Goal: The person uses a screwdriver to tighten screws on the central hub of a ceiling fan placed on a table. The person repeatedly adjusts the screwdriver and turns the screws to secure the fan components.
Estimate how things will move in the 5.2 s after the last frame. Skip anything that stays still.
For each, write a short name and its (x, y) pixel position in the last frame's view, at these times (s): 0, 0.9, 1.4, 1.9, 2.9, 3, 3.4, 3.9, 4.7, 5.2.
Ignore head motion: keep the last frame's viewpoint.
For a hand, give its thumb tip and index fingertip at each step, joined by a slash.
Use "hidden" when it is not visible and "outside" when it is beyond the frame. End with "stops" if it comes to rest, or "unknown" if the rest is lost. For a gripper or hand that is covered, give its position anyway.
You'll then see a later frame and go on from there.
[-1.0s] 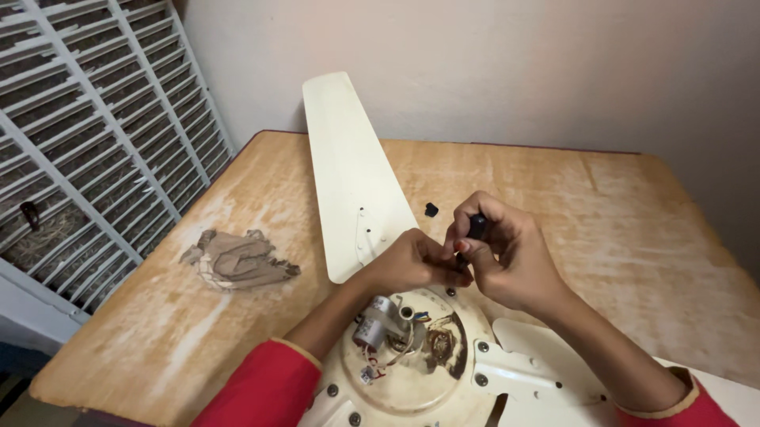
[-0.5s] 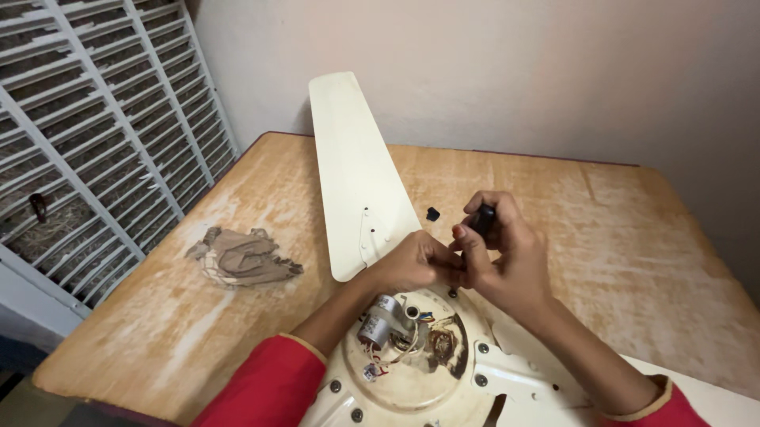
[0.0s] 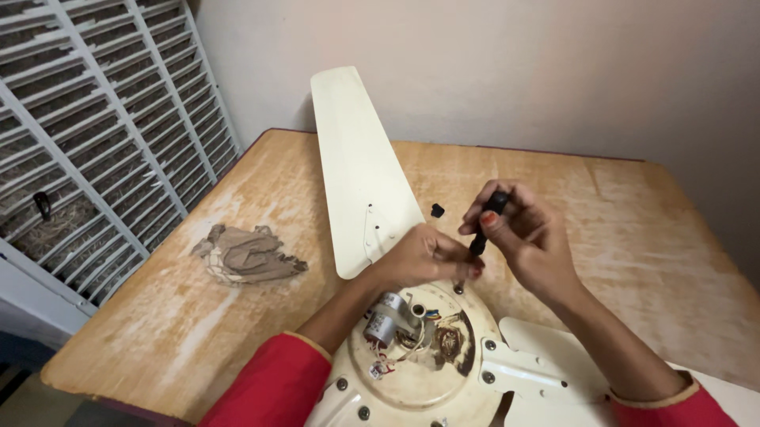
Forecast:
black-handled screwdriver: (480, 241) (489, 240) (484, 246) (471, 238) (471, 242) (468, 239) (471, 236) (477, 236) (445, 236) (424, 214)
left hand: (471, 274)/(477, 269) (473, 270)/(479, 265) (468, 266)/(473, 253) (463, 263)/(469, 254) (464, 266)/(470, 257) (462, 264)/(469, 254) (465, 262)/(470, 255) (466, 266)/(473, 260) (428, 269)/(432, 260) (416, 237)/(423, 230)
right hand: (482, 213)/(477, 203) (508, 206)/(487, 199) (491, 234)/(484, 221) (470, 231)/(474, 200) (470, 234)/(461, 212) (468, 232)/(460, 210) (472, 225)/(477, 198) (460, 220)/(495, 211) (435, 236)/(444, 214) (417, 210)/(424, 196)

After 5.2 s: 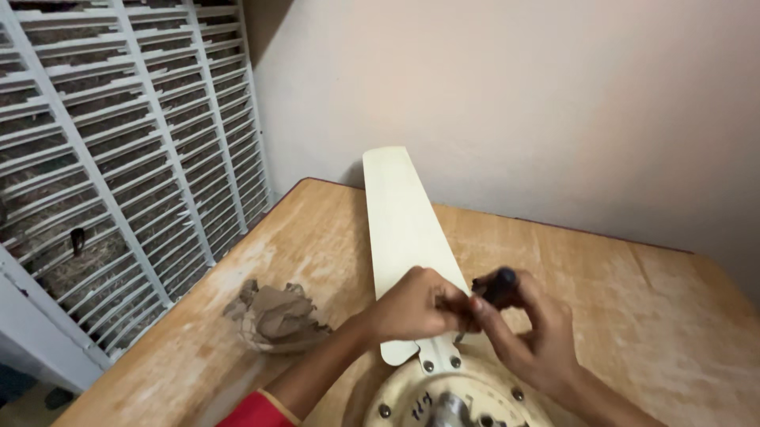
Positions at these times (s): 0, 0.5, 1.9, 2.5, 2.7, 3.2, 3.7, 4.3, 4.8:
black-handled screwdriver: (483, 302) (490, 312) (480, 323) (482, 322) (478, 309) (492, 317) (492, 317) (481, 322) (469, 312)
left hand: (473, 328)/(480, 319) (476, 338)/(481, 330) (467, 357)/(455, 349) (464, 353)/(463, 345) (461, 351)/(468, 342) (461, 345)/(475, 344) (462, 346)/(475, 351) (468, 348)/(472, 346) (460, 339)/(476, 333)
right hand: (477, 298)/(485, 284) (490, 313)/(494, 285) (484, 332)/(473, 329) (478, 326)/(473, 324) (466, 312)/(468, 292) (487, 296)/(484, 285) (527, 236)/(503, 285) (470, 278)/(468, 315) (474, 313)/(454, 306)

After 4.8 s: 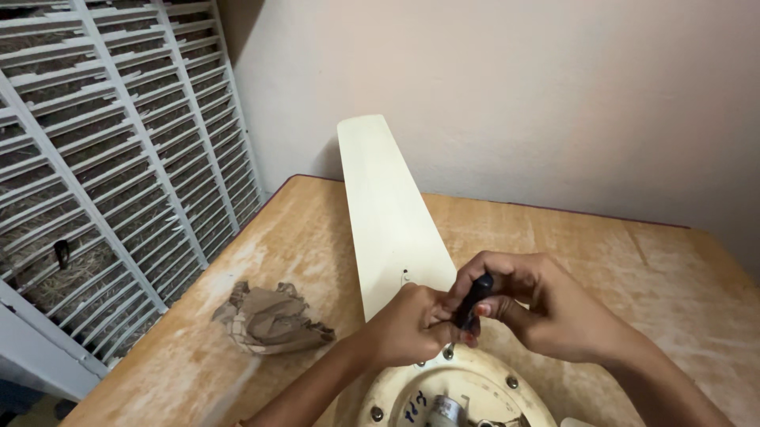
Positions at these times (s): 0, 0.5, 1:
left hand: (460, 336)/(476, 330) (457, 346)/(455, 335) (460, 333)/(463, 321)
right hand: (472, 311)/(450, 304) (455, 302)/(450, 274) (443, 290)/(473, 275)

